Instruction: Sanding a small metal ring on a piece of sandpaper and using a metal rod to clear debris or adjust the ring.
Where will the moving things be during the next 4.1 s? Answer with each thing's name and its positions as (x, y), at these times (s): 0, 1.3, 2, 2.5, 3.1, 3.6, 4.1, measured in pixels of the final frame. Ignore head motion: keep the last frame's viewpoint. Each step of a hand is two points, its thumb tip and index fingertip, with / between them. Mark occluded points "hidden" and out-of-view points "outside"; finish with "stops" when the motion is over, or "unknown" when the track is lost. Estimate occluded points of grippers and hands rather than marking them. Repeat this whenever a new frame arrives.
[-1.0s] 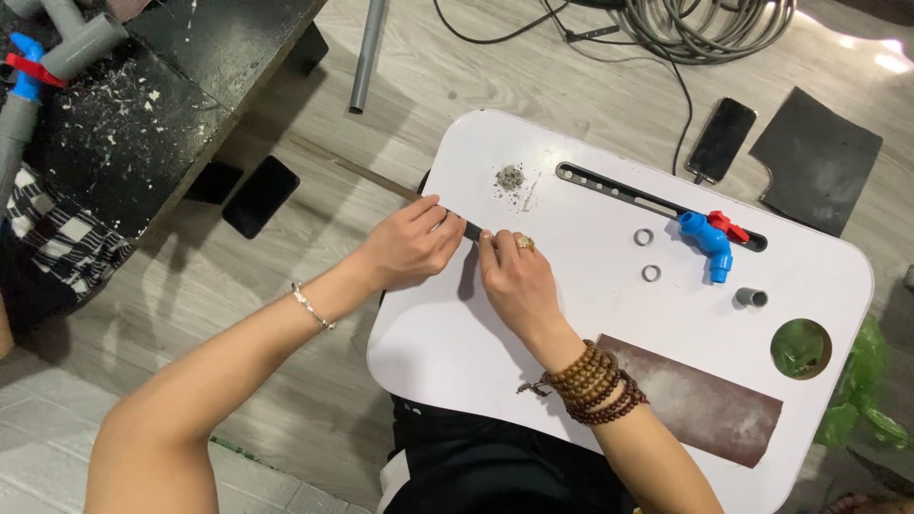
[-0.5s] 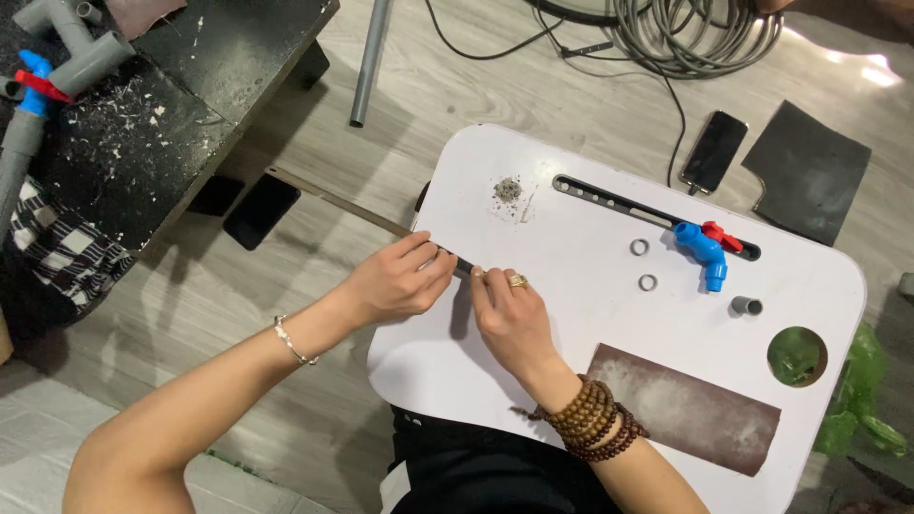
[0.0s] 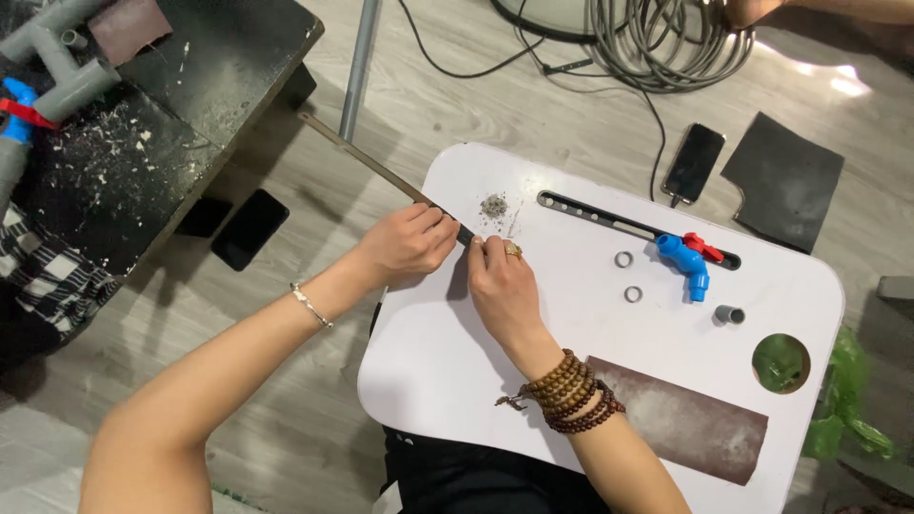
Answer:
long thin metal blade: (388, 177) (396, 275) (404, 265) (402, 258) (412, 228) (427, 159) (431, 154)
left hand: (454, 224)/(448, 228) (475, 273)/(480, 270) (466, 232)/(474, 227) (448, 203)/(451, 197) (454, 202)/(468, 190) (491, 163)/(518, 158) (481, 171)/(511, 165)
right hand: (482, 250)/(475, 238) (517, 268)/(512, 265) (541, 232)/(528, 220) (593, 289)/(586, 279) (617, 365)/(600, 348) (604, 401)/(598, 371) (603, 434)/(594, 406)

